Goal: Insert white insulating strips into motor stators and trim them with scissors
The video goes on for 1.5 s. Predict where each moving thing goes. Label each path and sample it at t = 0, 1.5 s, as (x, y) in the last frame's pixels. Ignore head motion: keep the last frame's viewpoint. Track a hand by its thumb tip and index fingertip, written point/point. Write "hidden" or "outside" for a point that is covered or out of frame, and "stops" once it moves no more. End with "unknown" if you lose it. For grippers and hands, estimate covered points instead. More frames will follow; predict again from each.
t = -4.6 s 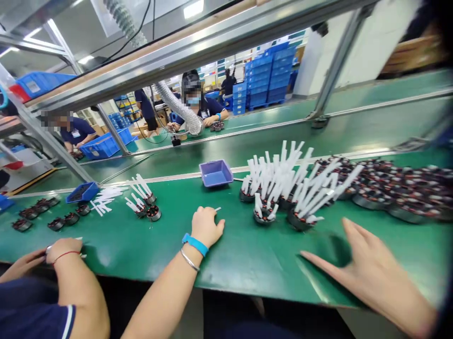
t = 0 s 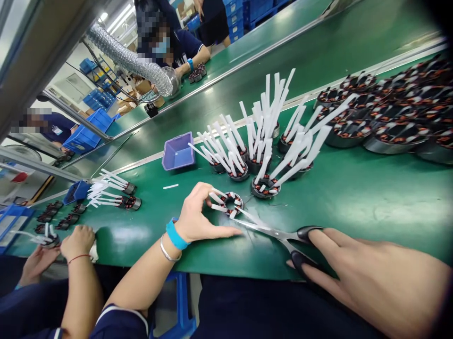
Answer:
motor stator with white strips: (231, 203) (217, 210)
left hand: (244, 234)/(224, 199) (212, 176)/(202, 186)
right hand: (302, 257)/(311, 255) (291, 256)/(327, 258)

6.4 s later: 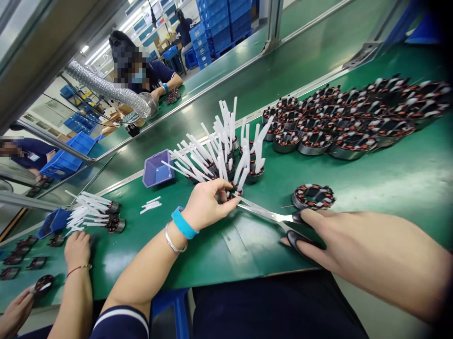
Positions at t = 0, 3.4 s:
motor stator with white strips: (230, 194) (239, 207)
left hand: (240, 200)/(234, 193) (262, 228)/(249, 191)

